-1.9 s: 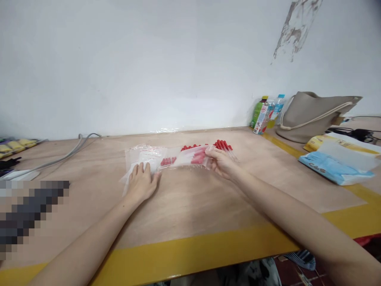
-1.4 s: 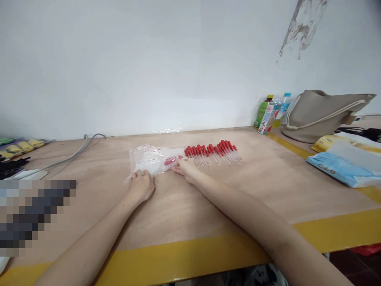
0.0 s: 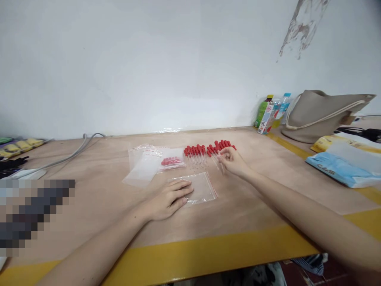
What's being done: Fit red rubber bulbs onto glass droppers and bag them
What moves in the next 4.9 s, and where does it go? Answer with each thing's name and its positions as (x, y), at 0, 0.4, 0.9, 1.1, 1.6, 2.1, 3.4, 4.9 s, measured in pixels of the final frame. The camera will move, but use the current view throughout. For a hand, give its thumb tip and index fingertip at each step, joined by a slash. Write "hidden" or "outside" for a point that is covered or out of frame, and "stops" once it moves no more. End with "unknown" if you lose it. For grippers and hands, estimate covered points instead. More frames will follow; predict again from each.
clear zip bag: (194, 189) (195, 187) (195, 185) (194, 185) (198, 188) (199, 186) stops
glass dropper with red bulb: (220, 163) (224, 168) (212, 179) (211, 182) (207, 188) (204, 193) stops
glass dropper with red bulb: hidden hidden hidden hidden hidden hidden (212, 156) (213, 180)
right hand: (217, 156)/(220, 152) (217, 169)/(228, 154) (217, 178)/(218, 175) (216, 183)/(216, 179) (213, 184)/(211, 184) (214, 182)/(219, 187) (210, 157)/(211, 157) (220, 180)/(217, 176)

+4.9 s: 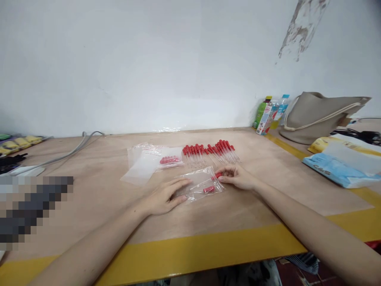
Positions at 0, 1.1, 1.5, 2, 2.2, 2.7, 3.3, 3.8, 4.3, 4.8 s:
glass dropper with red bulb: (211, 179) (202, 188) (202, 188) (202, 188) (202, 188) (202, 188) (202, 188) (202, 188) (202, 188) hidden
glass dropper with red bulb: hidden (212, 156) (224, 162) (221, 169) (220, 173) (210, 178) (201, 185) (201, 185) (201, 185) hidden
glass dropper with red bulb: hidden hidden hidden hidden hidden hidden hidden (217, 154) (227, 162) (214, 172)
left hand: (185, 197)/(193, 181) (185, 197)/(193, 190) (186, 199)/(194, 189) (186, 198)/(194, 190) (186, 197)/(193, 186) (186, 198)/(193, 180) (186, 199)/(194, 184) (186, 198)/(193, 187) (186, 199)/(193, 186) (186, 198)/(191, 176)
right hand: (218, 179)/(216, 175) (213, 158)/(212, 152) (222, 161)/(226, 144) (220, 167)/(225, 161) (221, 171)/(224, 165) (217, 178)/(211, 178) (220, 166)/(217, 166) (214, 154)/(216, 153) (222, 162)/(228, 147) (217, 166)/(222, 163)

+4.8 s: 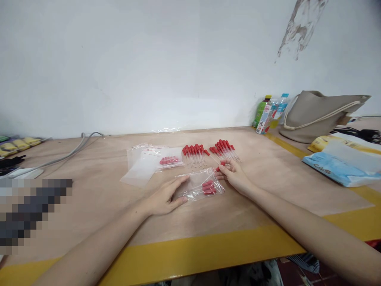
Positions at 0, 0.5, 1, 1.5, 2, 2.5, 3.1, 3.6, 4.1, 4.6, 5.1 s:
clear zip bag: (200, 184) (199, 184) (201, 185) (201, 186) (200, 186) (198, 185) (199, 185) (200, 185) (191, 152) (165, 159) (167, 159)
clear zip bag: (140, 169) (140, 169) (140, 169) (140, 169) (140, 169) (140, 169) (140, 169) (140, 169) (140, 169) (140, 165) (142, 159)
glass dropper with red bulb: (214, 172) (201, 182) (199, 184) (199, 184) (199, 184) hidden hidden hidden hidden hidden hidden
glass dropper with red bulb: hidden hidden (212, 157) (225, 162) (219, 166) (205, 178) (196, 180) (197, 181) hidden hidden hidden
left hand: (186, 199)/(191, 177) (187, 199)/(192, 178) (186, 200)/(194, 185) (186, 200)/(194, 186) (187, 200)/(192, 178) (187, 200)/(192, 177) (186, 199)/(193, 178) (187, 199)/(194, 182) (154, 168)/(151, 160) (149, 171)/(143, 168) (139, 160)/(140, 157)
right hand: (217, 166)/(222, 163) (212, 179)/(209, 177) (213, 160)/(213, 155) (222, 160)/(225, 148) (220, 164)/(225, 161) (212, 178)/(209, 175) (210, 177)/(205, 178) (209, 177)/(206, 178) (205, 144)/(206, 143) (175, 157)/(175, 157) (218, 158)/(218, 158)

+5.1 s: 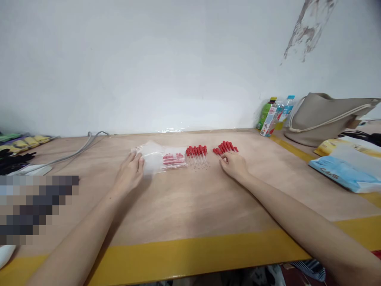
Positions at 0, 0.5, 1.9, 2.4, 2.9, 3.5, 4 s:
clear zip bag: (147, 158) (198, 189) hidden (198, 187) (199, 185) (196, 184) (200, 183)
glass dropper with red bulb: (222, 156) (224, 157) (226, 169) (225, 168) (212, 185) (202, 189) (201, 190)
glass dropper with red bulb: hidden (220, 155) (211, 171) stops
left hand: (144, 159)/(144, 156) (192, 201)/(196, 183) unknown
right hand: (222, 159)/(221, 159) (223, 158)/(225, 159) (221, 164)/(230, 159) (221, 164)/(228, 160) (217, 186)/(216, 181) (212, 191)/(213, 189) (215, 176)/(211, 178)

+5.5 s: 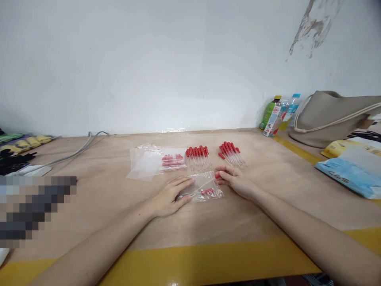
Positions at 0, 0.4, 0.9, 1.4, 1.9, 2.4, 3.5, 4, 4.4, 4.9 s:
glass dropper with red bulb: (211, 180) (216, 179) (204, 189) (199, 189) (199, 189) (199, 189) (199, 189) (199, 189) (199, 189) hidden
glass dropper with red bulb: (226, 160) (226, 160) (226, 160) (226, 160) (226, 160) (225, 163) (219, 169) (205, 183) (197, 185) (197, 185)
right hand: (216, 172)/(217, 169) (213, 181)/(220, 177) (212, 184)/(215, 183) (210, 184)/(212, 185) (227, 168)/(225, 166) (228, 167)/(230, 166) (219, 168)/(226, 162) (212, 183)/(212, 181) (216, 175)/(214, 174) (228, 147)/(231, 151)

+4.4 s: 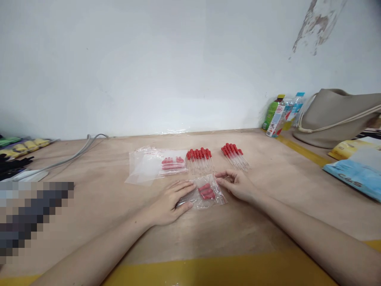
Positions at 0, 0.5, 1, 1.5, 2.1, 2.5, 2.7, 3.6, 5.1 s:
glass dropper with red bulb: hidden (229, 152) (222, 155) (230, 166) (225, 172) (209, 185) (203, 186) (203, 186) hidden
glass dropper with red bulb: hidden hidden hidden hidden hidden hidden hidden (236, 144) (209, 182)
right hand: (218, 179)/(216, 178) (230, 149)/(233, 152) (227, 148)/(230, 153) (226, 163)/(237, 155) (225, 169)/(228, 168) (219, 184)/(220, 180) (218, 182)/(218, 180) (233, 144)/(235, 148) (216, 180)/(219, 178)

